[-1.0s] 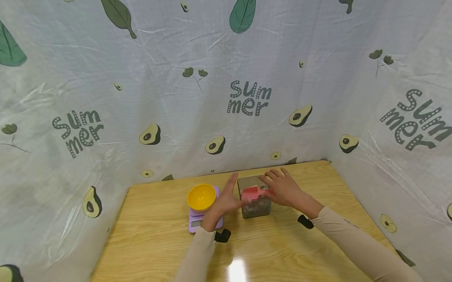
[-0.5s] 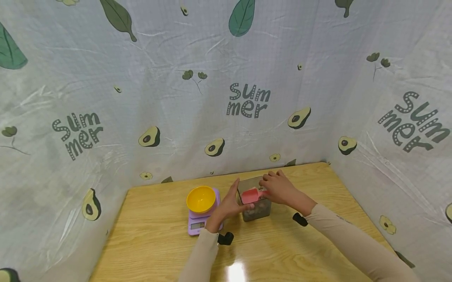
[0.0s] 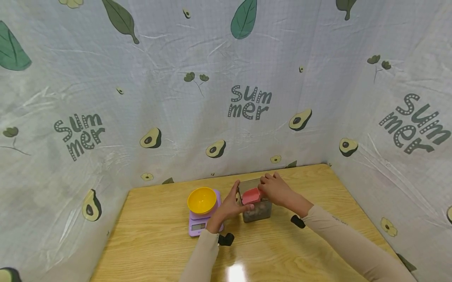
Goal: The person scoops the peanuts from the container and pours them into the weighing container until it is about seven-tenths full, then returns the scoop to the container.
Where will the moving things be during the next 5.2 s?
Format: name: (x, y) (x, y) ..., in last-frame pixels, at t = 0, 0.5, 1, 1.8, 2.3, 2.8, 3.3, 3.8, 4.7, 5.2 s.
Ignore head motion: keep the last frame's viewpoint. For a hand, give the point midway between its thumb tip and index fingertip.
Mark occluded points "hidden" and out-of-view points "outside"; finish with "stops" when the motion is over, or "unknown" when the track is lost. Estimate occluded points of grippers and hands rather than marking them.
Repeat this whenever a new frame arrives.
pink plastic scoop: (251, 197) (254, 192) (262, 189) (258, 194) (253, 195) (255, 190) (258, 186) (254, 180) (222, 183) (215, 187)
left hand: (243, 192) (243, 191) (244, 192) (245, 193) (244, 193) (243, 191) (241, 189) (224, 184) (195, 196) (195, 201)
right hand: (258, 195) (261, 188) (265, 183) (258, 189) (257, 191) (261, 188) (266, 184) (260, 179) (228, 179) (220, 183)

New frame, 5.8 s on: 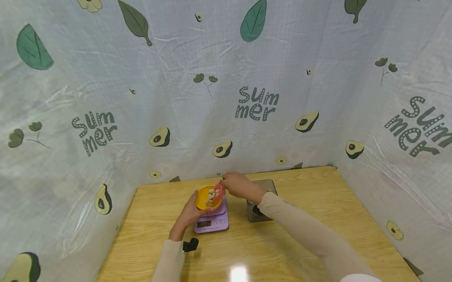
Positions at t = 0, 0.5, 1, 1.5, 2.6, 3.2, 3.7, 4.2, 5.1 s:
pink plastic scoop: (217, 193) (223, 181) (243, 176) (260, 174) (269, 188) (266, 192) (265, 196) (262, 198) (259, 196)
left hand: (202, 199) (201, 199) (205, 189) (227, 184) (251, 191) stops
right hand: (222, 186) (229, 177) (250, 176) (268, 175) (274, 183) (267, 187) (268, 191) (264, 195) (261, 192)

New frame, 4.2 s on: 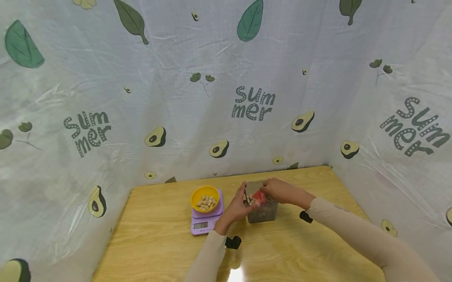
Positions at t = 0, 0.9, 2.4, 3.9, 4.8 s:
pink plastic scoop: (259, 197) (256, 195) (263, 188) (243, 172) (220, 186)
left hand: (249, 192) (249, 191) (248, 191) (209, 182) (199, 199)
right hand: (261, 195) (258, 192) (271, 187) (251, 171) (225, 183)

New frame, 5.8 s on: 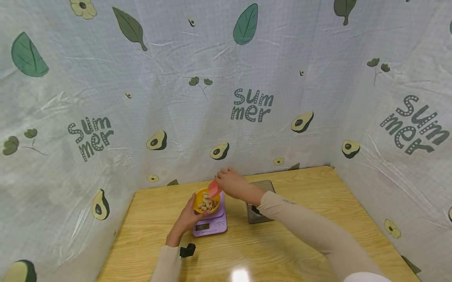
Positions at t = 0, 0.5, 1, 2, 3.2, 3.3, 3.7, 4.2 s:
pink plastic scoop: (215, 189) (228, 184) (250, 179) (262, 189) (260, 197) (259, 197) (256, 196) (254, 195)
left hand: (199, 202) (197, 199) (208, 189) (247, 191) stops
right hand: (217, 183) (235, 182) (258, 180) (269, 185) (261, 194) (260, 194) (259, 195) (255, 193)

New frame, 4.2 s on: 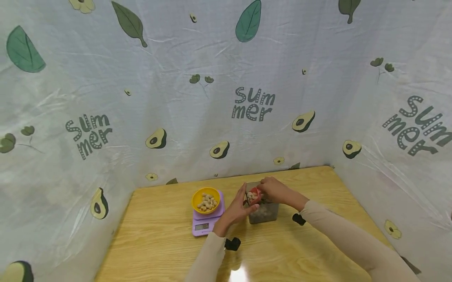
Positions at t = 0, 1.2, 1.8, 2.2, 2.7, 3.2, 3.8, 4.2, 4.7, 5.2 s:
pink plastic scoop: (255, 195) (257, 188) (262, 187) (266, 186) (264, 181) (254, 175) (236, 177) (225, 184) (218, 193) (216, 193)
left hand: (249, 192) (249, 193) (249, 193) (247, 191) (237, 186) (216, 181) (198, 188) (198, 198) (198, 201) unknown
right hand: (255, 193) (263, 186) (270, 187) (274, 185) (272, 180) (261, 174) (243, 175) (232, 182) (223, 189) (219, 188)

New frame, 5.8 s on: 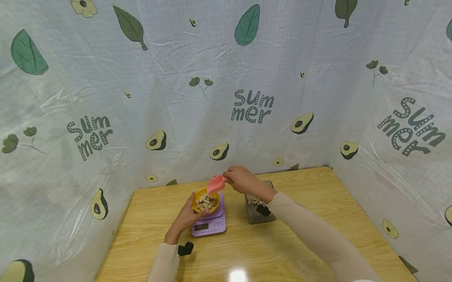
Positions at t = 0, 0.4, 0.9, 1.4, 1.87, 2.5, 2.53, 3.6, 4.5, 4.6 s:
pink plastic scoop: (217, 185) (228, 182) (244, 176) (261, 176) (267, 185) (266, 194) (266, 194) (261, 198) (255, 190) (256, 190)
right hand: (221, 181) (234, 180) (253, 177) (269, 177) (276, 182) (272, 189) (272, 189) (262, 197) (261, 187) (261, 187)

